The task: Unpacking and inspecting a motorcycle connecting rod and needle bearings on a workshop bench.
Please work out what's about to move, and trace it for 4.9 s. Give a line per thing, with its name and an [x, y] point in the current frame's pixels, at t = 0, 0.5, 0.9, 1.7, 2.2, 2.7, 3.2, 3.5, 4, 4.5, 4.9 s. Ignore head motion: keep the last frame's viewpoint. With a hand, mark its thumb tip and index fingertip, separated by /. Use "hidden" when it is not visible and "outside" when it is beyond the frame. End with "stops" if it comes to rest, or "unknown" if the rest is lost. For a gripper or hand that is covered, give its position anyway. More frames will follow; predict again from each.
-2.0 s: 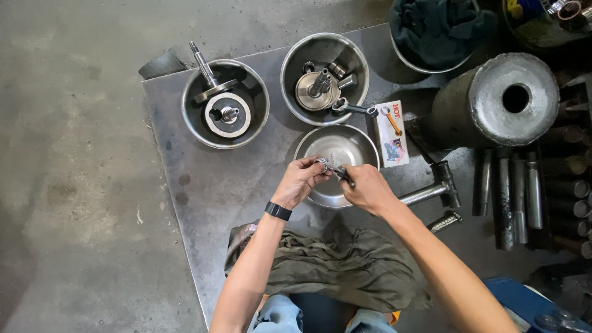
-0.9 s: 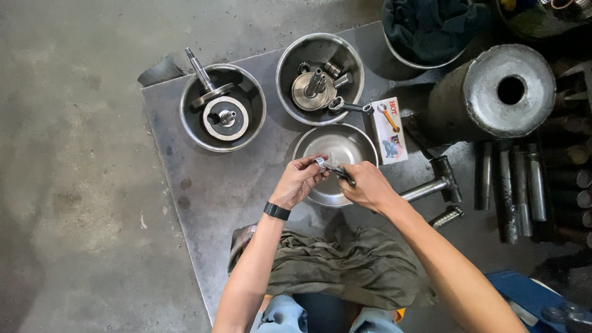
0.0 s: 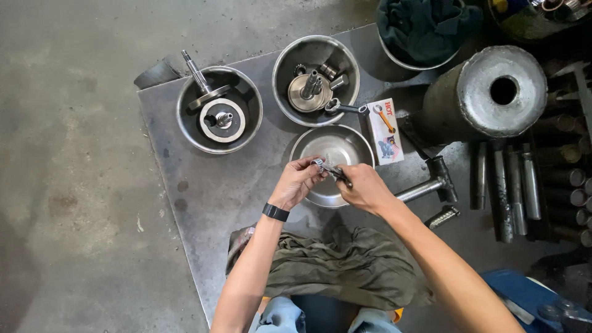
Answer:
metal pliers: [339, 175] [339, 174] [340, 174] [338, 173] [339, 174] [340, 175] [341, 175] [339, 174] [341, 174] [351, 170] [365, 159]
silver needle bearing cage: [318, 165] [318, 166] [319, 164] [318, 162] [318, 162] [319, 162] [321, 162] [319, 164] [321, 163] [324, 159] [331, 146]
left hand: [316, 165]/[322, 159] [316, 166]/[323, 159] [317, 165]/[324, 158] [315, 162]/[321, 158] [316, 163]/[322, 157] [317, 164]/[324, 158] [317, 164]/[324, 158] [317, 164]/[322, 159] [317, 165]/[322, 159] [320, 159]/[326, 155] [332, 142]/[332, 140]
right hand: [338, 181]/[339, 176] [339, 183]/[335, 174] [340, 181]/[337, 174] [339, 178]/[341, 173] [339, 180]/[340, 173] [339, 180]/[333, 167] [338, 181]/[339, 176] [342, 181]/[344, 175] [341, 181]/[343, 175] [351, 176]/[351, 162] [361, 164]/[366, 162]

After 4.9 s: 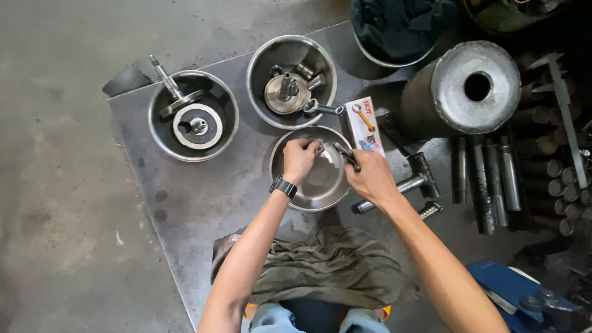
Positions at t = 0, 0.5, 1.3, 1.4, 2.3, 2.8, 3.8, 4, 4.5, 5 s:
metal pliers: [350, 158] [353, 157] [402, 169] [400, 170] [392, 177] stops
silver needle bearing cage: [316, 146] [315, 148] [308, 159] [304, 162] [299, 164] [305, 166] [307, 170] hidden hidden hidden
left hand: [317, 142]/[317, 140] [312, 140]/[316, 142] [307, 160]/[309, 158] [305, 160]/[305, 158] [302, 169]/[298, 151] [307, 176]/[305, 151] [313, 179]/[308, 160] [317, 184]/[316, 165] [338, 195]/[357, 166] [445, 141]/[445, 84]
right hand: [346, 164]/[351, 161] [349, 162]/[354, 162] [404, 183]/[414, 171] [399, 184]/[412, 173] [347, 181]/[347, 183] [347, 181]/[347, 181] [357, 176]/[361, 184] [379, 179]/[383, 183] [533, 190]/[535, 186] [561, 109]/[550, 111]

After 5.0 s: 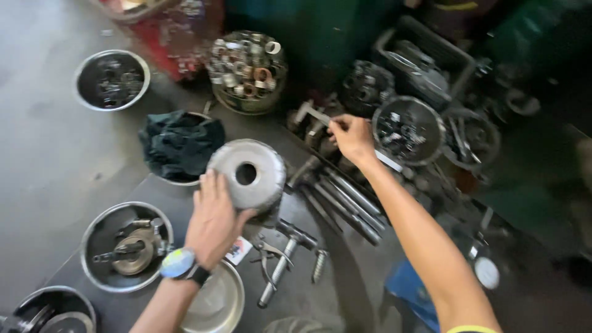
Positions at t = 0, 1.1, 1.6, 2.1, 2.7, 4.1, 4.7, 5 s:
round tin full of bearing cages: [247, 70] [247, 58] [178, 94] [165, 142] [170, 145] [162, 141] stops
steel needle bearing cage: hidden hidden hidden hidden hidden hidden [241, 78] [272, 71]
left hand: [252, 209]/[218, 173] [261, 208]/[224, 175] [259, 216]/[221, 180] [241, 204]/[224, 178] [251, 205]/[225, 179] [259, 207]/[221, 174] stops
right hand: [332, 122]/[330, 124] [288, 72]/[287, 81] [245, 94]/[242, 106] [221, 130]/[225, 140] [223, 133]/[233, 129] [275, 105]/[283, 97] [241, 87]/[241, 67] [271, 77]/[273, 62]

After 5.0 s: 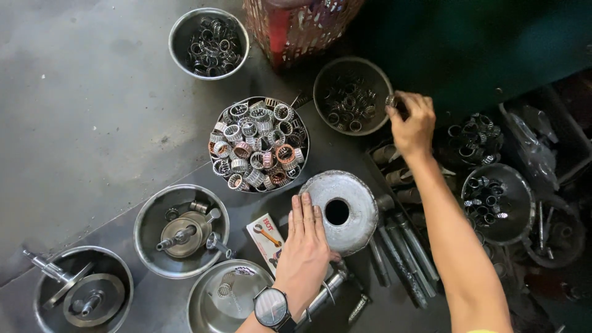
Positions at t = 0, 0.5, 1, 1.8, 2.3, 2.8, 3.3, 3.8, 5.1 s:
steel needle bearing cage: hidden hidden [355, 99] [364, 97] [363, 132] [260, 271] outside outside [210, 291]
left hand: [340, 253]/[312, 206] [340, 253]/[312, 205] [339, 249]/[312, 200] [343, 251]/[314, 204] [336, 242]/[311, 202] [228, 270]/[218, 265] outside outside [208, 299]/[214, 290]
right hand: [388, 107]/[399, 92] [383, 101]/[384, 91] [353, 106]/[353, 93] [361, 107]/[380, 86] [355, 139]/[374, 124] [261, 273]/[270, 257] outside outside [245, 285]/[240, 265]

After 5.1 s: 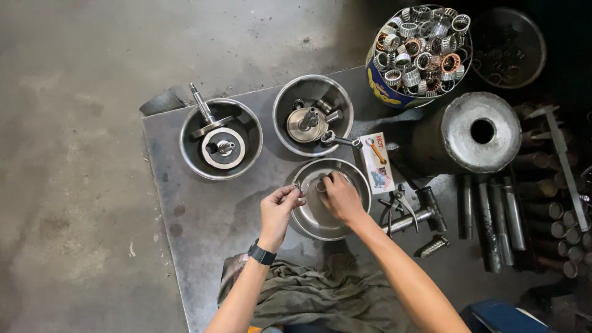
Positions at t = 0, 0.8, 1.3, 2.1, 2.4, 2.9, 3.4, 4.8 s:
steel needle bearing cage: [297, 186] [300, 180] [318, 183] stops
left hand: [296, 191]/[299, 188] [298, 186]/[301, 179] [316, 193]/[320, 185] stops
right hand: [321, 199]/[323, 179] [323, 189]/[325, 185] [326, 187]/[327, 182] [345, 190]/[350, 187] [334, 183]/[333, 180] [341, 174]/[340, 174] [347, 177]/[349, 175] [346, 182]/[350, 176]

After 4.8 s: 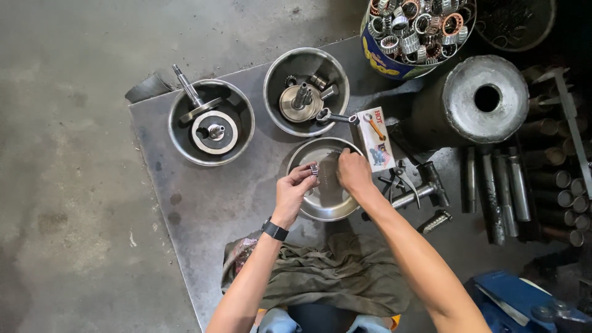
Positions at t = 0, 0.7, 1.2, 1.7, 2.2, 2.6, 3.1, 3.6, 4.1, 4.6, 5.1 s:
metal pliers: [401, 178] [401, 178] [401, 178] [401, 178] [401, 178] [401, 178] [401, 178] [400, 181] [448, 185] [341, 176] [333, 175]
right hand: [343, 166]/[348, 159] [343, 164]/[349, 157] [343, 164]/[344, 162] [334, 165]/[330, 162] [327, 169]/[327, 166] [347, 164]/[348, 163] [323, 171]/[324, 168] [381, 174]/[394, 175] [432, 188]/[421, 184] [346, 184]/[353, 172] [339, 181]/[348, 177]

